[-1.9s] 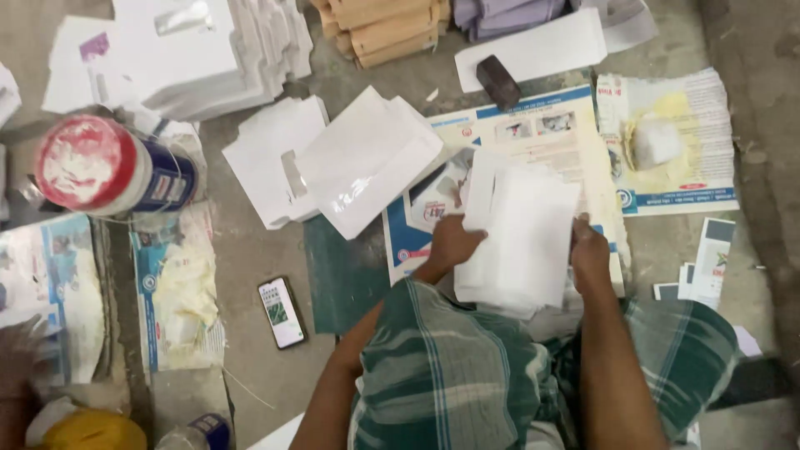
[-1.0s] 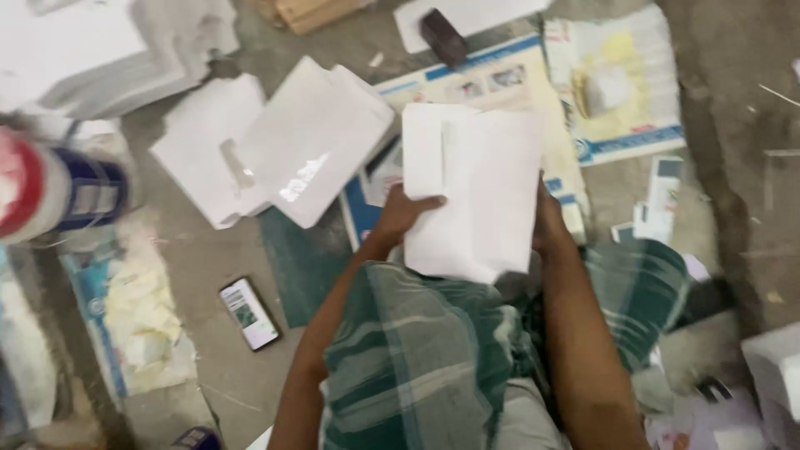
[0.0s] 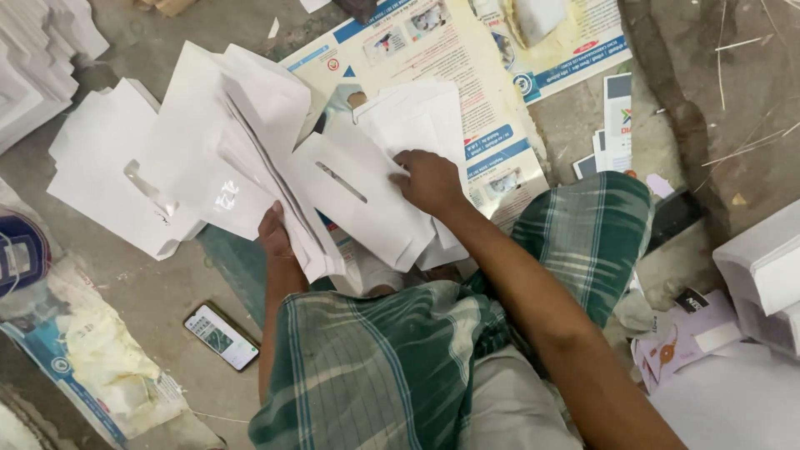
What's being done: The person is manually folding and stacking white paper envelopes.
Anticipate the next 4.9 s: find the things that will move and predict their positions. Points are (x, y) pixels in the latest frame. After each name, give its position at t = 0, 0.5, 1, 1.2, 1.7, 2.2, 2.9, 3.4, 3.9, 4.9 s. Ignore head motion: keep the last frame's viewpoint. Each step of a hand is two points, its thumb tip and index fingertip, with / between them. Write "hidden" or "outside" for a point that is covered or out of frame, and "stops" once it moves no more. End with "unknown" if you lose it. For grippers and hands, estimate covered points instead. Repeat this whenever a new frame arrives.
stack of white envelope blanks: (278, 181) (342, 161) (299, 147) (420, 182) (392, 155) (315, 143) (416, 167) (378, 151) (329, 138) (409, 164)
left hand: (292, 209)/(292, 191) (328, 189)/(307, 180) (290, 177)/(282, 162) (385, 189)/(359, 178) (367, 179)/(343, 171) (320, 171)/(300, 165) (384, 179)/(362, 169) (361, 172)/(334, 162) (342, 174)/(315, 175) (385, 188)/(357, 186)
right hand: (393, 182)/(405, 156) (450, 179)/(463, 162) (429, 177)/(415, 148) (473, 133)/(460, 132) (461, 136)/(455, 129) (448, 145)/(454, 131) (472, 130)/(464, 128) (462, 142)/(459, 131) (444, 155)/(442, 139) (471, 146)/(466, 133)

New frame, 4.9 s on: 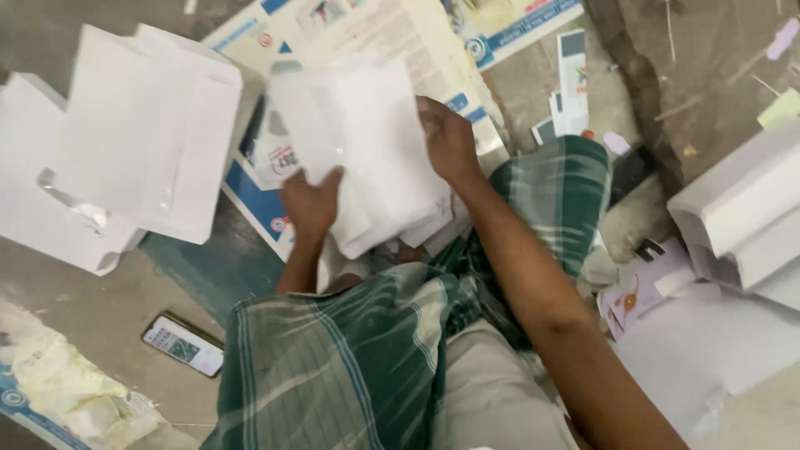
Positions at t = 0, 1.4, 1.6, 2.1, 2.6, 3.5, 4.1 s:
stack of white envelope blanks: (360, 150) (295, 169) (323, 182) (246, 150) (251, 171) (301, 151) (313, 148)
left hand: (336, 177)/(307, 178) (283, 192)/(269, 183) (301, 199)/(278, 194) (253, 167)/(230, 172) (269, 177)/(262, 182) (304, 173)/(285, 169) (292, 166)/(273, 171)
right hand: (424, 125)/(418, 112) (394, 144)/(391, 131) (398, 167)/(380, 142) (398, 161)/(380, 134) (384, 172)/(379, 147) (393, 132)/(388, 119) (405, 140)/(400, 121)

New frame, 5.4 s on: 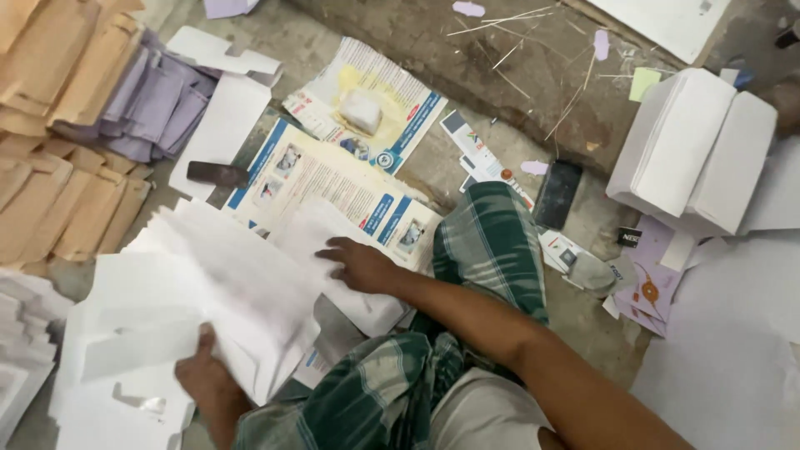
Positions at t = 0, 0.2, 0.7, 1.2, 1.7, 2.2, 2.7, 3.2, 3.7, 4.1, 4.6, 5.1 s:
stack of white envelope blanks: (219, 300) (321, 290) (271, 293) (205, 320) (277, 292) (282, 288) (210, 312) (182, 323) (271, 314) (143, 429) (255, 306) (230, 299)
left hand: (232, 342)/(232, 343) (287, 317)/(282, 321) (263, 330)/(260, 330) (297, 315)/(263, 319) (278, 315)/(262, 321) (269, 311)/(256, 329) (253, 337)/(244, 338) (220, 314)/(215, 316) (270, 333)/(266, 337) (191, 415)/(192, 400) (245, 332)/(224, 339) (229, 331)/(219, 332)
right hand: (332, 270)/(326, 254) (331, 241)/(327, 239) (335, 270)/(323, 257) (331, 284)/(321, 266) (330, 264)/(319, 256) (331, 252)/(327, 245) (331, 282)/(325, 267) (322, 284)/(313, 261) (255, 233)/(259, 212) (265, 202)/(268, 196) (341, 289)/(324, 265) (341, 286)/(328, 270)

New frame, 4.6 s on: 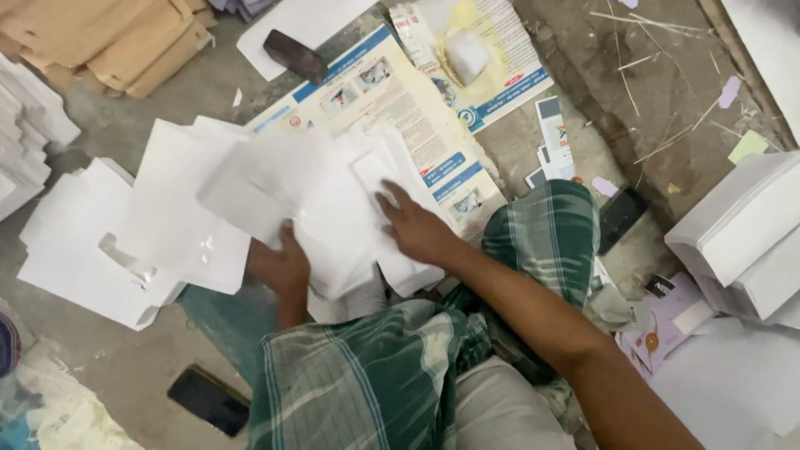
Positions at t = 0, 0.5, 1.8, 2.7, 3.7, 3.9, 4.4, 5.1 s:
stack of white envelope blanks: (300, 200) (277, 182) (233, 172) (246, 206) (383, 204) (385, 198) (393, 206) (397, 196)
left hand: (282, 221)/(258, 219) (270, 213)/(255, 210) (294, 211)/(286, 222) (258, 191)/(267, 195) (379, 202)/(361, 180) (360, 189)/(336, 170) (394, 193)/(368, 142) (378, 170)/(353, 137)
right hand: (392, 221)/(384, 190) (394, 218)/(387, 197) (395, 216)/(392, 187) (382, 200)/(379, 172) (421, 206)/(420, 175) (381, 236)/(383, 207) (379, 124)/(391, 77) (399, 243)/(407, 197)

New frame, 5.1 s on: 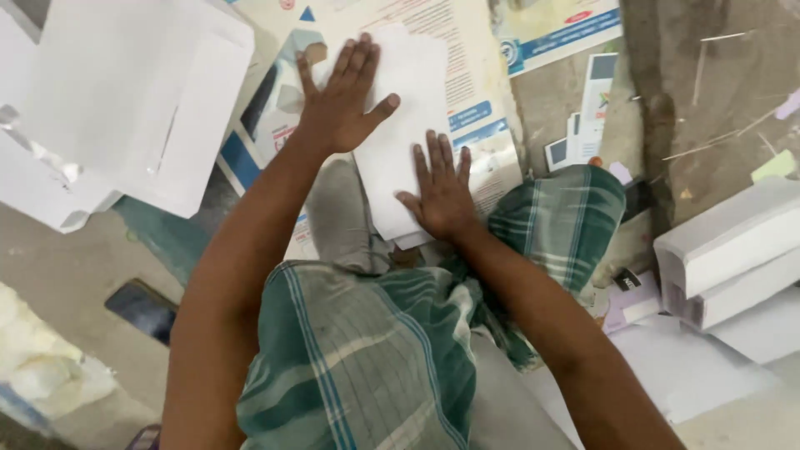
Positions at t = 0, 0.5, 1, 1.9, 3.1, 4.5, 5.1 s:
stack of white envelope blanks: (138, 100) (122, 74) (150, 127) (348, 197) (282, 112) (387, 165) (303, 118)
left hand: (398, 109)/(374, 55) (203, 138)/(169, 126) (222, 155)/(177, 147) (323, 180)/(325, 174) (286, 165)/(276, 142) (345, 168)/(320, 150) (313, 168)/(291, 144)
right hand: (400, 199)/(421, 148) (228, 47)/outside (162, 92)/(169, 67) (408, 231)/(412, 176) (420, 143)/(417, 112) (441, 116)/(429, 112) (419, 151)/(411, 128)

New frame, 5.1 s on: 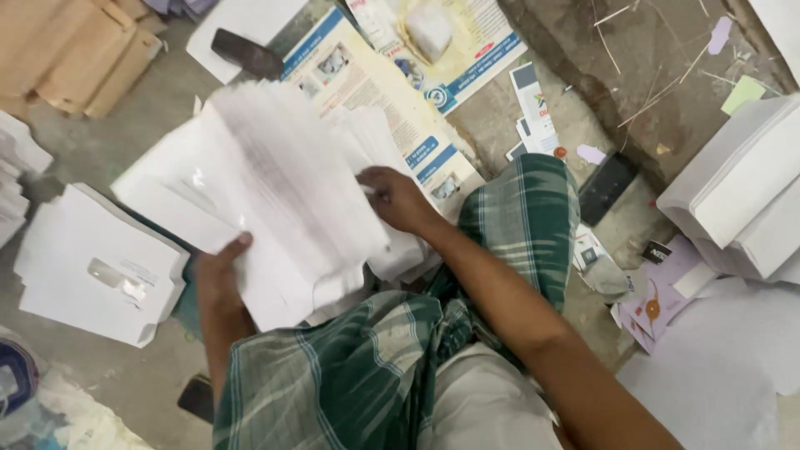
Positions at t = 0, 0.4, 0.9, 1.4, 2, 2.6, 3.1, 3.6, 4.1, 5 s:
stack of white envelope blanks: (256, 200) (257, 197) (349, 224) (285, 205) (324, 213) (309, 195) (259, 179) (329, 195) (371, 198) (326, 195)
left hand: (279, 237)/(265, 226) (285, 238)/(255, 225) (322, 244)/(284, 228) (286, 228)/(259, 224) (301, 241)/(291, 230) (278, 229)/(264, 217) (283, 232)/(269, 224) (312, 237)/(284, 215) (328, 230)/(299, 218) (292, 218)/(277, 211)
right hand: (369, 195)/(360, 180) (376, 191)/(366, 176) (390, 179)/(387, 173) (380, 175)/(378, 163) (381, 175)/(369, 171) (370, 186)/(375, 173) (377, 189)/(380, 170) (381, 171)/(377, 158) (406, 159)/(402, 168) (387, 176)/(386, 166)

